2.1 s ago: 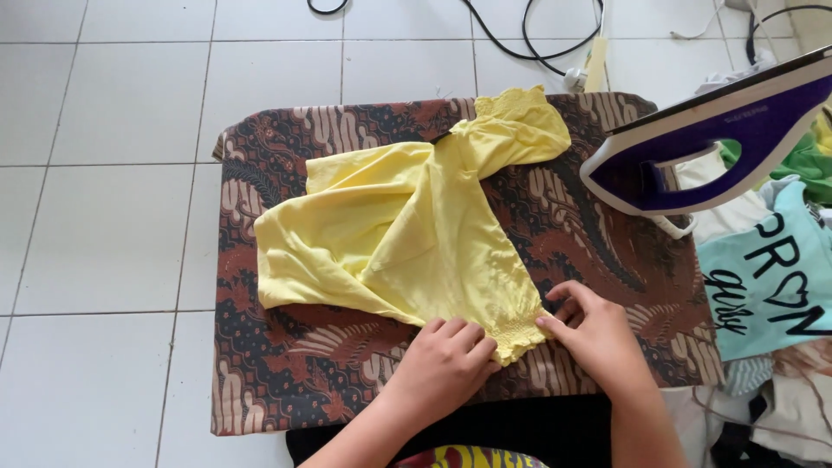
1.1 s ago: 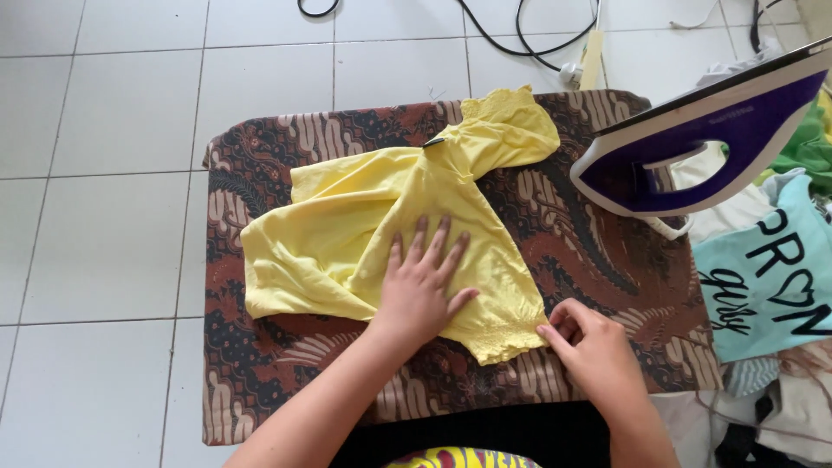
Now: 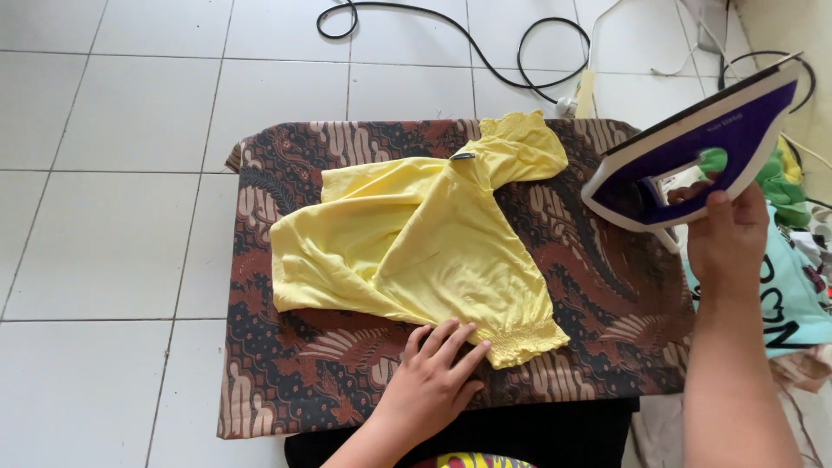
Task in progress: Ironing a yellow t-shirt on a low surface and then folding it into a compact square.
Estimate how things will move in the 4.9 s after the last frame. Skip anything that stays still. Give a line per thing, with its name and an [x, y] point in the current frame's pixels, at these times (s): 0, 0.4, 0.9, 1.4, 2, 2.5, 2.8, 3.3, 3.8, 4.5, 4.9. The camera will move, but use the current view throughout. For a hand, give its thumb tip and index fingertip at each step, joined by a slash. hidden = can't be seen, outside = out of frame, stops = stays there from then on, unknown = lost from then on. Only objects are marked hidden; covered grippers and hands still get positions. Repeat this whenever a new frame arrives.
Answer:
yellow t-shirt: [422, 241] [415, 243] [414, 242] [416, 243] [413, 241] [413, 240] [415, 243] [418, 248] [420, 251] [442, 257] [469, 263]
purple and white iron: [695, 149] [568, 292] [543, 306] [534, 311] [550, 306] [539, 314] [581, 293] [713, 124] [697, 147] stops
left hand: [480, 382]/[487, 342] [473, 375]/[473, 336] [448, 356]/[442, 324] [412, 334]/[401, 305] [411, 333]/[399, 305] [408, 333]/[397, 305] [409, 337]/[397, 307] [409, 341]/[400, 312] [407, 336]/[400, 318] [432, 358]/[422, 299] [387, 328]/[384, 322]
right hand: [722, 194]/[721, 177] [579, 288]/[583, 255] [538, 310]/[541, 281] [526, 307]/[537, 286] [550, 306]/[553, 281] [524, 316]/[532, 290] [578, 275]/[582, 255] [711, 161]/[735, 147] [653, 218]/[710, 199] [545, 318]/[552, 318] [657, 345]/[655, 344]

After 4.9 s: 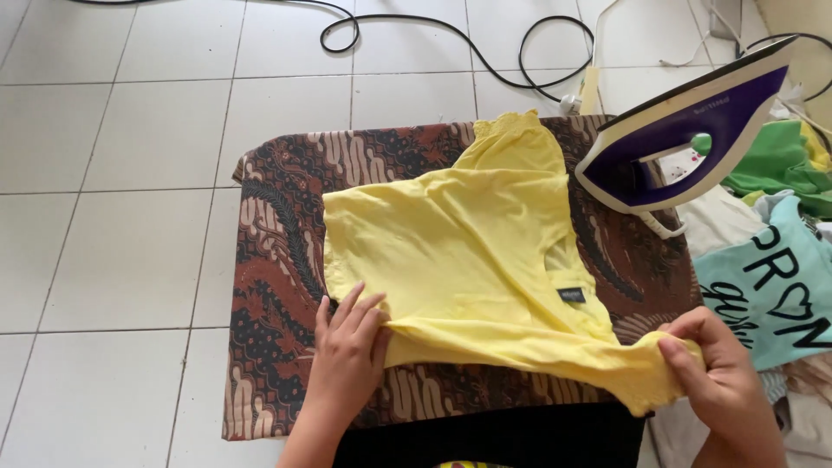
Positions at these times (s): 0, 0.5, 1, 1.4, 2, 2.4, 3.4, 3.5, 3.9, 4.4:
yellow t-shirt: [468, 266] [480, 271] [480, 276] [494, 362] [448, 232] [447, 246] [446, 259] [441, 262] [438, 259] [446, 270]
left hand: [387, 332]/[384, 326] [408, 351]/[362, 271] [378, 339]/[376, 312] [356, 375]/[367, 320] [356, 289]/[355, 258] [309, 324]/[306, 308] [323, 301]/[317, 276] [332, 301]/[308, 260] [304, 328]/[288, 312] [302, 341]/[290, 304]
right hand: [666, 347]/[664, 346] [567, 304]/[594, 224] [563, 310]/[563, 305] [653, 297]/[641, 281] [562, 323]/[581, 309] [608, 342]/[609, 338] [614, 266]/[602, 241] [603, 274]/[602, 253] [567, 324]/[564, 323] [588, 355]/[591, 360]

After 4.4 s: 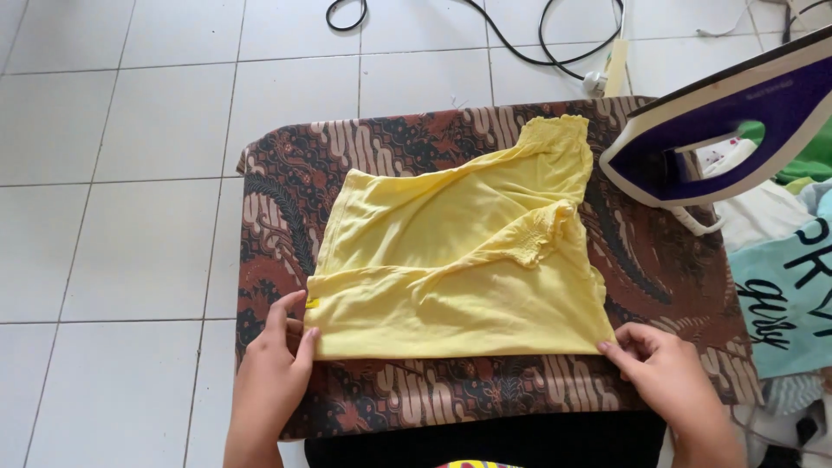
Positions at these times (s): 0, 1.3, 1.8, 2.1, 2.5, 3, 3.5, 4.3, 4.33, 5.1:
left hand: [311, 333]/[299, 296] [320, 334]/[294, 329] [295, 275]/[257, 253] [258, 280]/[244, 288] [255, 271]/[244, 281] [353, 198]/[341, 172] [325, 175]/[319, 177] [331, 324]/[298, 328] [330, 324]/[300, 331] [431, 316]/[419, 286]
right hand: [607, 348]/[611, 353] [615, 349]/[623, 351] [714, 285]/[740, 284] [702, 284]/[726, 287] [700, 296]/[723, 298] [586, 214]/[587, 193] [566, 154]/[566, 144] [603, 322]/[612, 317] [598, 324]/[610, 318] [601, 257]/[590, 215]

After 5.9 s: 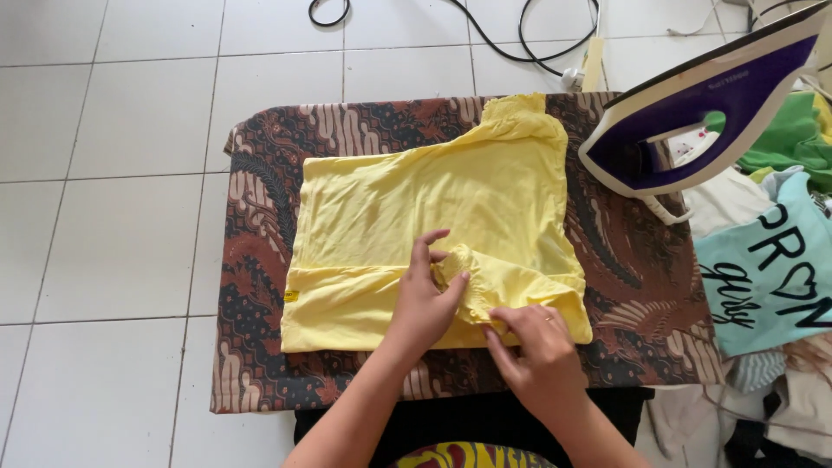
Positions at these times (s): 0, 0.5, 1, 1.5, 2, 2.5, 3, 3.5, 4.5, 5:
yellow t-shirt: [437, 241] [435, 240] [435, 241] [436, 241] [440, 244] [451, 255] [455, 258] [457, 262] [457, 261] [448, 268]
left hand: [464, 278]/[446, 231] [468, 333]/[460, 314] [419, 336]/[429, 325] [376, 325]/[368, 304] [301, 317]/[288, 329] [306, 322]/[290, 336] [345, 197]/[338, 148] [353, 195]/[349, 174] [350, 190]/[352, 177] [318, 200]/[317, 194]
right hand: [490, 333]/[494, 312] [568, 325]/[575, 296] [574, 345]/[563, 326] [586, 343]/[582, 324] [575, 334]/[586, 338] [609, 342]/[610, 334] [550, 128]/[549, 112] [542, 123]/[563, 116] [566, 160]/[569, 146] [575, 181]/[573, 168]

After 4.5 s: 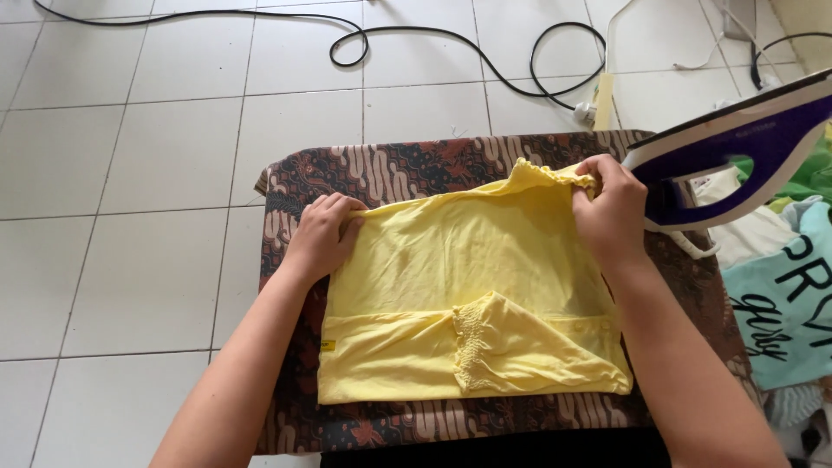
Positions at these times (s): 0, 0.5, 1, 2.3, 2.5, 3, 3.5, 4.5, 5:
yellow t-shirt: [471, 292] [463, 303] [461, 324] [452, 323] [452, 319] [450, 324] [463, 328] [452, 323] [462, 328]
left hand: [361, 223]/[363, 210] [330, 235]/[329, 230] [313, 296]/[320, 284] [544, 347]/[531, 335] [522, 328]/[520, 311] [486, 298]/[487, 278] [372, 310]/[338, 289] [309, 326]/[320, 298] [397, 327]/[391, 273]
right hand: [577, 192]/[580, 178] [590, 215]/[589, 203] [607, 335]/[608, 308] [592, 281]/[570, 269] [591, 264]/[571, 258] [573, 265]/[567, 251] [588, 344]/[582, 317] [503, 360]/[494, 323] [479, 342]/[467, 316]

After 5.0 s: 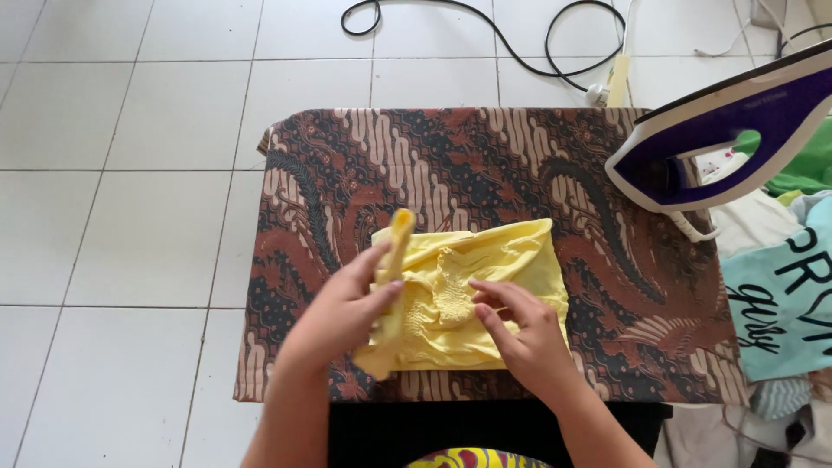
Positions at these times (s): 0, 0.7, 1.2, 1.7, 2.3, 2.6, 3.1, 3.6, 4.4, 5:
yellow t-shirt: [462, 296] [469, 298] [511, 278] [462, 240] [491, 275] [511, 289] [511, 290] [514, 291] [511, 278] [511, 278]
left hand: [398, 287]/[396, 239] [406, 284]/[379, 256] [480, 294]/[491, 252] [530, 292]/[535, 264] [569, 342]/[570, 327] [495, 315]/[482, 270] [470, 352]/[448, 285] [475, 358]/[459, 292] [509, 293]/[499, 237] [514, 352]/[516, 292]
right hand: [477, 309]/[467, 284] [491, 313]/[486, 293] [533, 272]/[484, 275] [574, 234]/[504, 233] [563, 298]/[554, 289] [581, 320]/[578, 317] [574, 251]/[574, 240] [561, 207]/[575, 192] [523, 357]/[551, 295] [682, 274]/[743, 237]

